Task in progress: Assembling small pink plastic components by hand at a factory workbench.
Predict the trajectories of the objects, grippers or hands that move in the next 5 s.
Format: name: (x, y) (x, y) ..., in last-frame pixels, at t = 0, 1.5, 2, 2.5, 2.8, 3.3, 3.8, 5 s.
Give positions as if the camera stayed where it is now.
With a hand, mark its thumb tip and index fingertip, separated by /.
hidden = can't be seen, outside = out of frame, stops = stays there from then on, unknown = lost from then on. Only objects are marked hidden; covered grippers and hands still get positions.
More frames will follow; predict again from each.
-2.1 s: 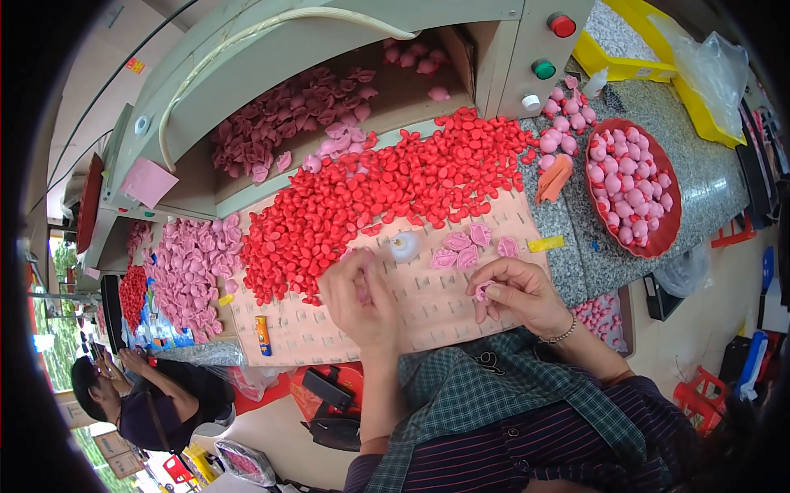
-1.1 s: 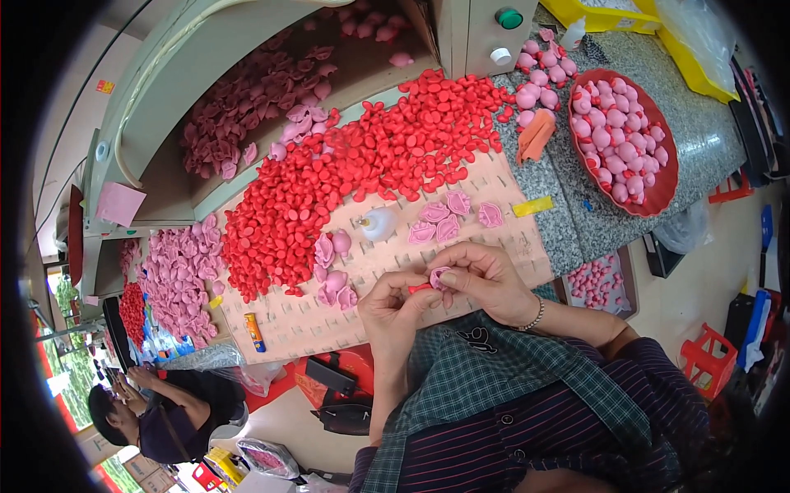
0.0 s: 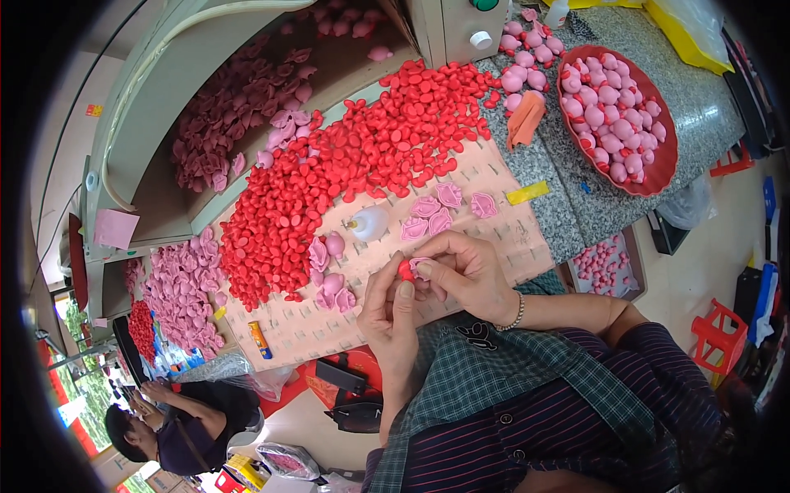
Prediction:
pink plastic half-shell: (421, 269) (418, 280) (413, 273) (414, 277) (422, 287) (414, 292) (429, 262) (423, 271)
small red plastic piece: (406, 270) (408, 284) (402, 283) (404, 286) (407, 288) (394, 284) (416, 270) (409, 273)
left hand: (408, 281)/(398, 255) (410, 289)/(401, 271) (407, 289)/(392, 268) (402, 291)/(397, 271) (407, 291)/(399, 273) (396, 288)/(387, 267) (429, 280)/(405, 265) (412, 285)/(398, 265)
right hand: (424, 266)/(416, 259) (432, 282)/(417, 270) (426, 279)/(414, 252) (427, 289)/(403, 272) (428, 292)/(408, 275) (425, 298)/(398, 277) (436, 272)/(418, 262) (421, 284)/(411, 263)

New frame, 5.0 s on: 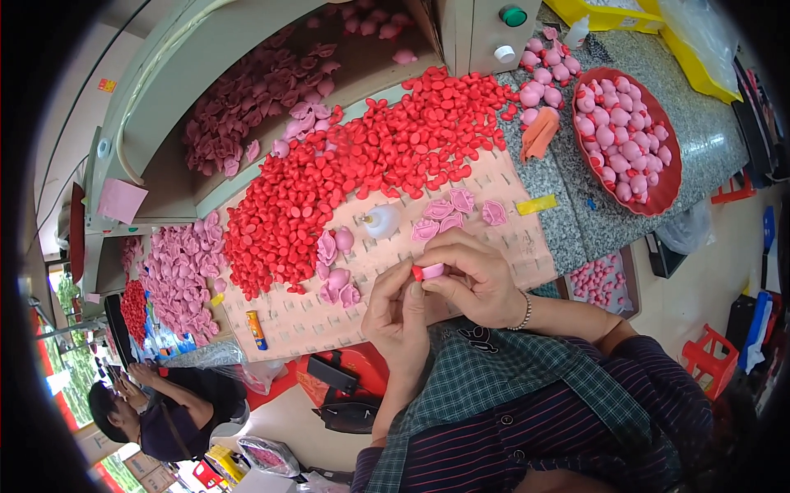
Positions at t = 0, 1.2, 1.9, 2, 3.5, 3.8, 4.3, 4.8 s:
pink plastic half-shell: (432, 271) (432, 288) (429, 276) (430, 272) (429, 285) (435, 290) (460, 239) (470, 213)
small red plastic piece: (417, 272) (412, 284) (413, 278) (413, 276) (413, 280) (418, 284) (460, 256) (475, 219)
left hand: (419, 285)/(407, 264) (423, 289)/(421, 271) (418, 282)/(418, 270) (419, 281)/(419, 269) (414, 285)/(426, 270) (416, 288)/(433, 271) (405, 278)/(401, 256) (394, 244)/(346, 229)
right hand: (429, 284)/(421, 263) (437, 293)/(422, 274) (441, 289)/(425, 269) (441, 284)/(426, 267) (441, 300)/(417, 272) (443, 301)/(422, 278) (477, 238)/(445, 229) (492, 200)/(468, 207)

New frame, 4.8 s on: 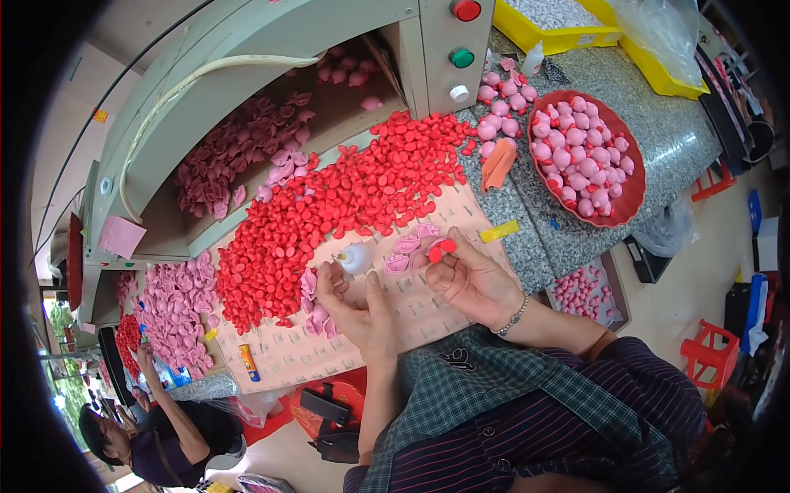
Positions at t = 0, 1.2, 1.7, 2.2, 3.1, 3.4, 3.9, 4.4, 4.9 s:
pink plastic half-shell: (437, 245) (425, 257) (421, 260) (414, 266) (410, 272) (410, 272) (409, 274) stops
small red plastic piece: (442, 250) (430, 269) (425, 274) (418, 280) (415, 286) (414, 286) (414, 288) (419, 288) (422, 289)
white glue bottle with yellow nozzle: (355, 259) (356, 302) (361, 303) (351, 316) stops
left hand: (371, 278)/(327, 266) (349, 314)/(352, 283) (355, 305)/(354, 287) (343, 319)/(333, 304) (353, 313)/(336, 304) (353, 311)/(340, 304) (354, 311)/(341, 304) (351, 305)/(341, 300) (348, 307)/(336, 300)
right hand: (456, 231)/(434, 240) (450, 248)/(416, 236) (445, 257)/(414, 247) (434, 264)/(406, 255) (430, 270)/(399, 259) (430, 270)/(399, 261) (429, 272)/(399, 263) (431, 269)/(404, 270) (431, 268)/(407, 275)

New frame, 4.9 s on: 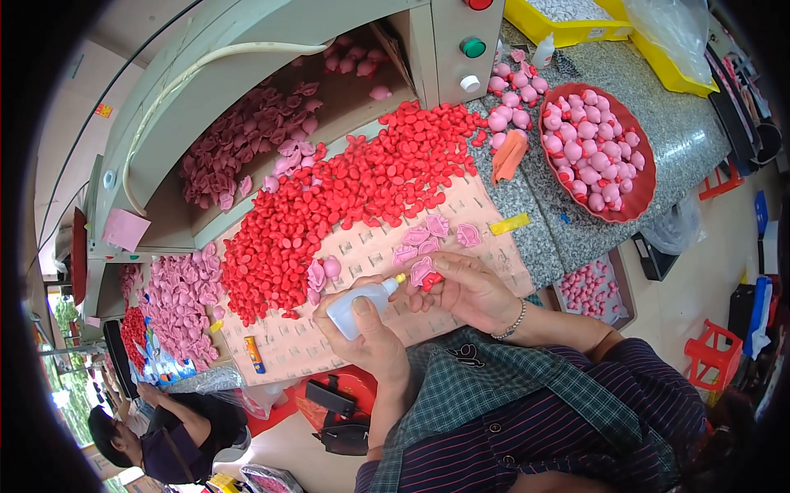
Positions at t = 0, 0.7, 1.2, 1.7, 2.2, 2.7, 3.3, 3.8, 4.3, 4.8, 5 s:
white glue bottle with yellow nozzle: (359, 308) (358, 314) (359, 316) (362, 320) (364, 323) (368, 323) (371, 324) (371, 327) (374, 328) (374, 319) (374, 318)
left hand: (355, 299)/(343, 292) (355, 304)/(343, 296) (358, 307)/(344, 302) (363, 310)/(346, 307) (367, 313)/(347, 308) (371, 311)/(349, 307) (376, 312)/(352, 306) (380, 310)/(355, 312) (380, 313)/(357, 312) (375, 313)/(356, 302) (374, 310)/(357, 301)
right hand: (439, 260)/(416, 267) (438, 265)/(410, 263) (442, 265)/(416, 258) (443, 261)/(415, 252) (445, 257)/(417, 249) (445, 257)/(418, 248) (445, 260)/(418, 249) (444, 262)/(416, 251) (446, 260)/(418, 249) (445, 262)/(414, 249) (443, 265)/(412, 252)

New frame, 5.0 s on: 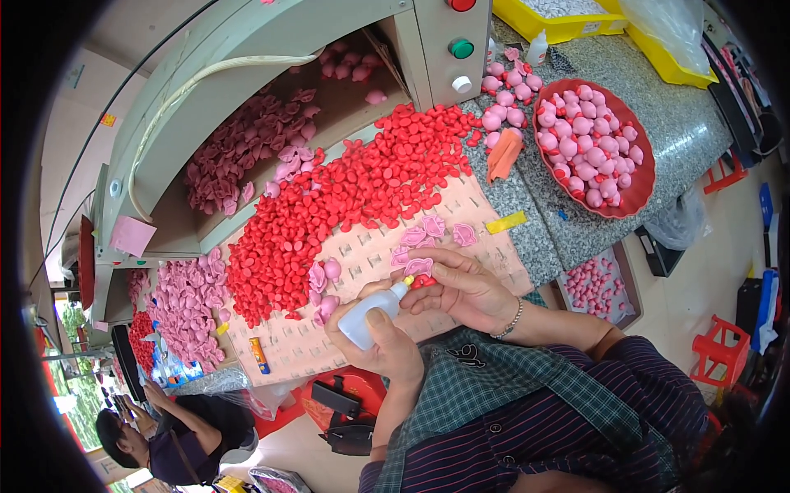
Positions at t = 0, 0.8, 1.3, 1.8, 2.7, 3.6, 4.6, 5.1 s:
white glue bottle with yellow nozzle: (370, 317) (372, 316) (373, 317) (378, 319) (381, 323) (385, 326) stops
left hand: (370, 309)/(354, 301) (375, 308)/(357, 300) (376, 307)/(358, 300) (383, 308)/(360, 305) (390, 310)/(364, 310) (398, 310)/(370, 312) (397, 316)/(369, 319) (398, 315)/(371, 318)
right hand: (439, 265)/(409, 253) (438, 268)/(410, 253) (438, 266)/(411, 252) (439, 264)/(411, 251) (439, 263)/(410, 247) (438, 262)/(412, 245) (441, 255)/(417, 236) (444, 256)/(418, 236)

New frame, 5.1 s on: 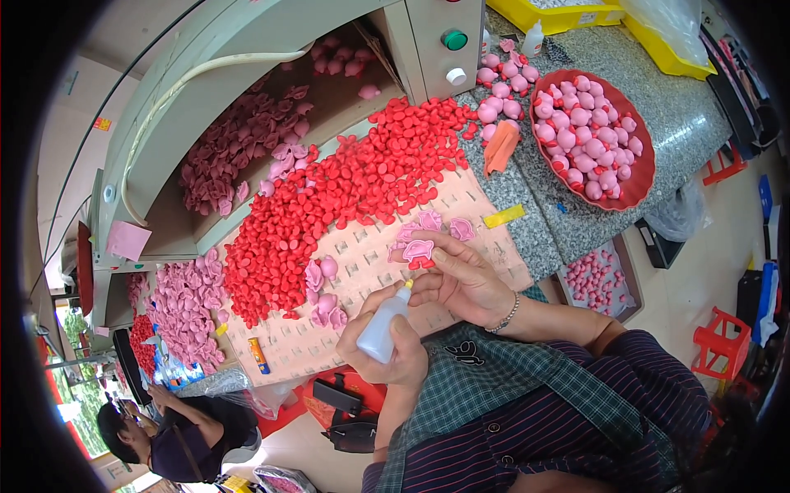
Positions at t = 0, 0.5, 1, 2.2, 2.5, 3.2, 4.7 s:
pink plastic half-shell: (417, 250) (423, 249) (438, 241) (430, 256) (423, 267) (409, 286) (399, 315)
small red plastic piece: (420, 263) (428, 262) (442, 255) (436, 268) (429, 279) (419, 297) (402, 318)
white glue bottle with yellow nozzle: (383, 328) (342, 289) (352, 250) stops
pink plastic half-shell: (337, 318) (337, 318) (337, 318) (370, 305) (367, 309) (370, 302) (390, 318)
left hand: (395, 314)/(367, 317) (337, 291)/(330, 275) (367, 242)/(344, 236) (375, 306)/(361, 300) (372, 318)/(354, 306) (380, 307)/(365, 290) (399, 331)/(388, 307)
right hand: (441, 251)/(414, 232) (446, 246)/(421, 226) (461, 239)/(435, 220) (450, 250)/(422, 236) (444, 257)/(414, 247) (429, 276)/(399, 273) (410, 306)/(383, 305)

